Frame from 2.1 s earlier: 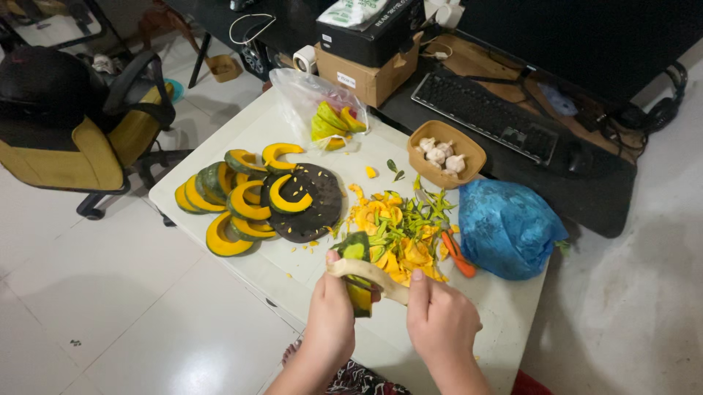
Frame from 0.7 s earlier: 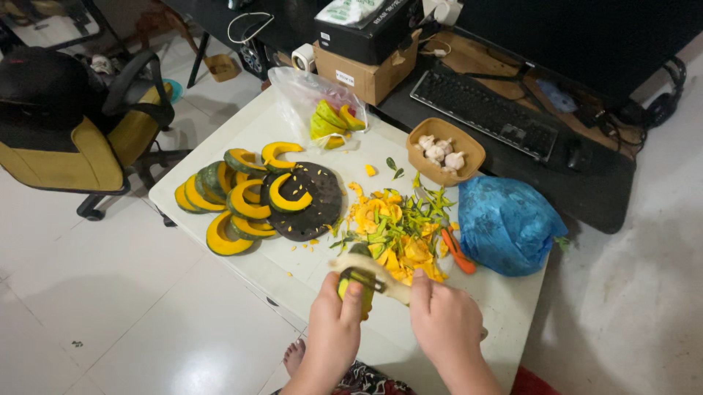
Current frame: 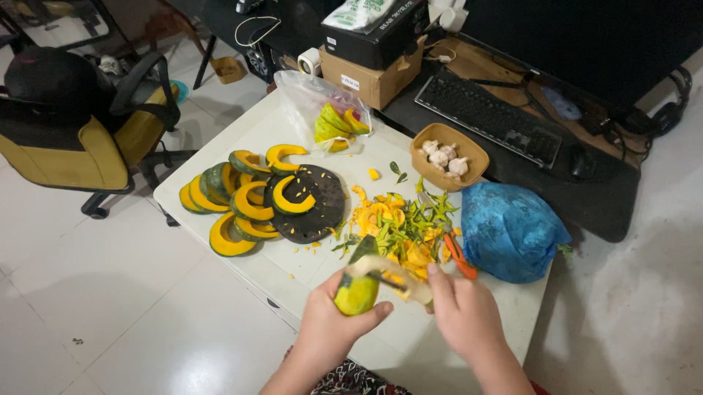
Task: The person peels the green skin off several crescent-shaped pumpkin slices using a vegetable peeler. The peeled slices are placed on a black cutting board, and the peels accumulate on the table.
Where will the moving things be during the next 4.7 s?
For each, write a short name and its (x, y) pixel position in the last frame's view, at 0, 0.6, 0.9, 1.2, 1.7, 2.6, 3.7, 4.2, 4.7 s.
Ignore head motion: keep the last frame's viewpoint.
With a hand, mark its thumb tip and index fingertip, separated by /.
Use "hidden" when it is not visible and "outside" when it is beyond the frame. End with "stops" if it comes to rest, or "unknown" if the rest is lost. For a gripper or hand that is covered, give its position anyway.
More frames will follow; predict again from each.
cream and green vegetable peeler: (417, 290) (400, 295) (407, 273) (414, 277) (419, 272) (438, 254) (408, 246) (396, 252) (396, 260)
crescent pumpkin slice: (359, 280) (355, 262) (364, 279) (381, 282) (376, 267) (365, 271) (354, 220) (356, 229) (378, 276)
left hand: (390, 306)/(376, 285) (377, 301)/(353, 309) (378, 301)/(351, 295) (400, 322)/(378, 298) (394, 291)/(386, 271) (358, 270)/(380, 268) (381, 249)/(369, 243) (379, 259)/(371, 248) (395, 309)/(380, 293)
right hand: (434, 269)/(431, 306) (420, 276)/(424, 299) (427, 258)/(424, 278) (422, 264)/(422, 279) (437, 251)/(441, 280) (454, 245)/(448, 274) (426, 228)/(429, 254) (415, 233)/(421, 260) (410, 252)/(414, 274)

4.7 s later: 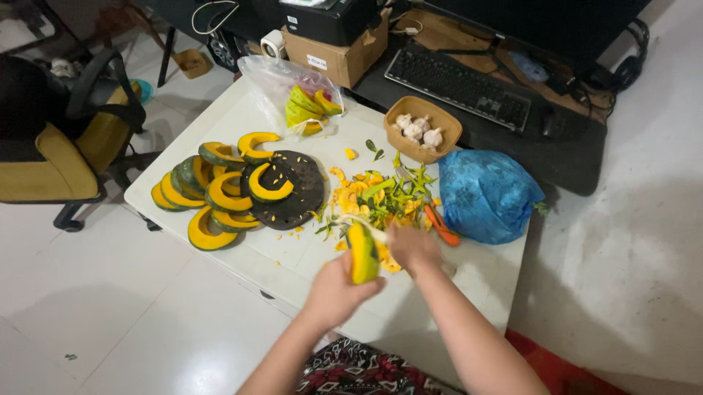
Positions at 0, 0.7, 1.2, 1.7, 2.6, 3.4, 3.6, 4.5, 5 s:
cream and green vegetable peeler: (382, 237) (385, 237) (387, 241) (395, 239) (401, 236) (382, 213) (382, 237) (393, 240) (391, 239)
crescent pumpkin slice: (362, 252) (350, 232) (340, 255) (355, 257) (344, 253) (359, 254) (345, 246) (354, 256) (351, 264)
left hand: (381, 282)/(366, 268) (365, 247)/(347, 242) (359, 277)/(346, 271) (374, 277)/(362, 272) (365, 270)/(354, 265) (375, 275)/(372, 265) (368, 266)/(349, 251) (369, 279)/(353, 266) (364, 293)/(357, 274)
right hand: (396, 227)/(401, 249) (400, 219)/(406, 247) (399, 227)/(402, 253) (402, 224)/(410, 249) (411, 217)/(410, 254) (364, 214)/(372, 236) (390, 218)/(394, 242) (403, 222)/(408, 253) (403, 226)/(413, 252)

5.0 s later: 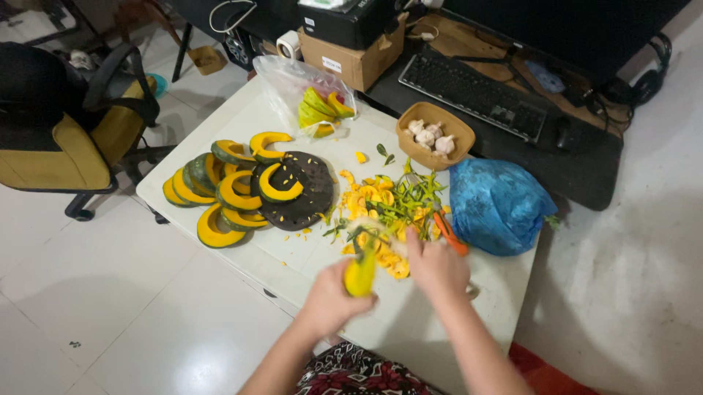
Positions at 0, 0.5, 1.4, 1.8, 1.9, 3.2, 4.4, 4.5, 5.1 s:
cream and green vegetable peeler: (400, 247) (389, 266) (394, 264) (400, 273) (397, 270) (350, 148) (404, 179) (416, 188) (402, 240)
crescent pumpkin slice: (360, 270) (356, 259) (361, 270) (348, 276) (342, 269) (294, 113) (284, 120) stops
crescent pumpkin slice: (265, 144) (265, 144) (265, 144) (265, 144) (265, 144) (265, 144) (366, 172) (383, 181) (355, 219)
left hand: (372, 300)/(365, 280) (369, 281)/(349, 265) (371, 293)/(358, 274) (359, 301)/(347, 283) (355, 294)/(344, 278) (286, 126)/(292, 114) (328, 167)/(341, 167) (351, 185)/(360, 182) (375, 234)/(367, 243)
right hand: (413, 234)/(421, 261) (403, 247)/(404, 273) (408, 246)/(410, 274) (402, 249)/(411, 277) (402, 252)/(410, 286) (342, 154)/(346, 156) (402, 159)/(389, 167) (411, 160)/(402, 173) (417, 223)/(422, 252)

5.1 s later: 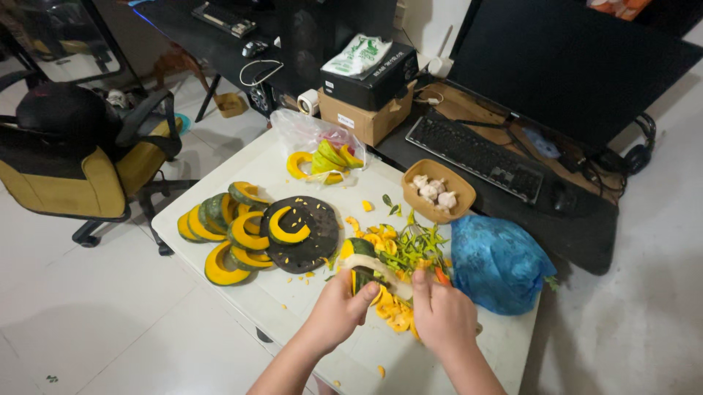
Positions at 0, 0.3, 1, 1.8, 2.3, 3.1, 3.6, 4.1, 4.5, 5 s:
cream and green vegetable peeler: (403, 290) (404, 297) (407, 310) (421, 298) (407, 303) (406, 326) (415, 309) (403, 330) (398, 320) (402, 328)
crescent pumpkin slice: (360, 267) (370, 276) (366, 301) (369, 301) (362, 306) (367, 305) (384, 329) (361, 314) (377, 331) (357, 313)
left hand: (379, 282)/(370, 291) (380, 287)/(370, 309) (377, 316)/(366, 324) (387, 334)/(364, 333) (387, 333)/(363, 335) (388, 329)/(385, 315) (396, 356)/(383, 337) (375, 330)/(365, 311) (385, 356)/(371, 327) (371, 332)/(362, 321)
right hand: (418, 274)/(422, 302) (419, 277)/(421, 305) (422, 295)/(419, 321) (433, 285)/(431, 317) (422, 288)/(429, 317) (423, 309)/(426, 336) (428, 294)/(428, 315) (418, 314)/(420, 344) (410, 307)/(413, 328) (421, 315)/(420, 346)

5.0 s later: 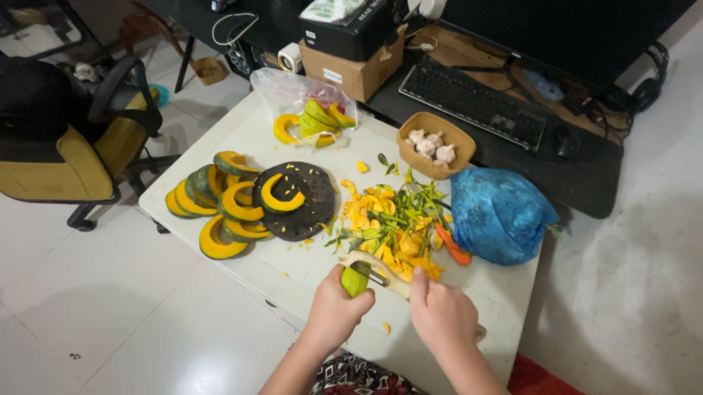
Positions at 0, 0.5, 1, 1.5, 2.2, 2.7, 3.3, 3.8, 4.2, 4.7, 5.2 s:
cream and green vegetable peeler: (402, 287) (417, 268) (394, 280) (415, 274) (407, 280) (402, 295) (373, 285) (420, 271) (409, 282) (403, 288) (414, 287)
crescent pumpkin slice: (355, 276) (357, 276) (357, 283) (362, 272) (381, 293) (364, 282) (340, 294) (364, 283) (371, 287) (362, 281) (365, 301)
left hand: (370, 294)/(361, 284) (371, 301)/(346, 271) (368, 304)/(349, 284) (381, 300)/(353, 285) (401, 329)/(386, 294) (385, 304)/(375, 299) (358, 307)/(338, 294) (374, 313)/(376, 287) (387, 306)/(372, 291) (379, 304)/(364, 311) (381, 327)/(367, 307)
right hand: (420, 273)/(421, 304) (431, 258)/(426, 290) (409, 263)/(411, 292) (428, 265)/(427, 298) (411, 261)/(417, 297) (419, 276)/(426, 301) (389, 269)/(393, 292) (431, 264)/(426, 283) (422, 261)/(423, 285) (418, 265)/(422, 291) (423, 268)/(429, 288)

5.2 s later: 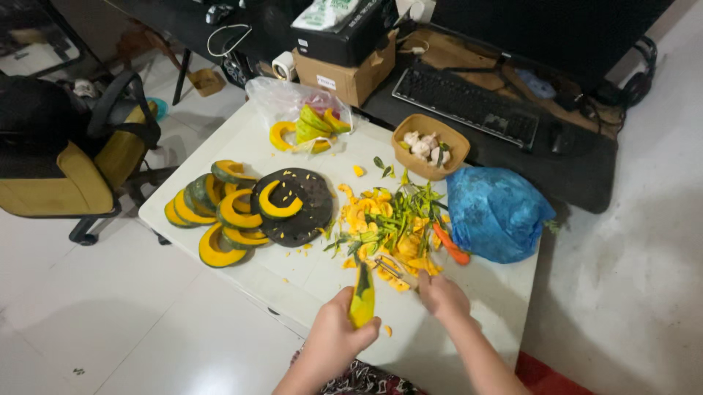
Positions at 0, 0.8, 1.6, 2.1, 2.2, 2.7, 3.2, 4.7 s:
cream and green vegetable peeler: (413, 282) (409, 272) (399, 276) (412, 275) (416, 275) (419, 286) (397, 296) (413, 241)
crescent pumpkin slice: (362, 296) (367, 296) (363, 295) (368, 290) (370, 291) (371, 295) (361, 286) (386, 258)
left hand: (379, 322)/(365, 303) (384, 324)/(364, 307) (370, 324)/(356, 307) (373, 323)/(360, 303) (372, 322)/(358, 303) (376, 328)/(362, 306) (379, 315)/(360, 314) (401, 282)/(377, 255)
right hand: (421, 263)/(427, 283) (422, 257)/(421, 281) (417, 265)/(416, 292) (426, 259)/(423, 297) (428, 257)/(422, 293) (428, 269)/(431, 292) (416, 275)/(419, 300) (394, 242)/(393, 252)

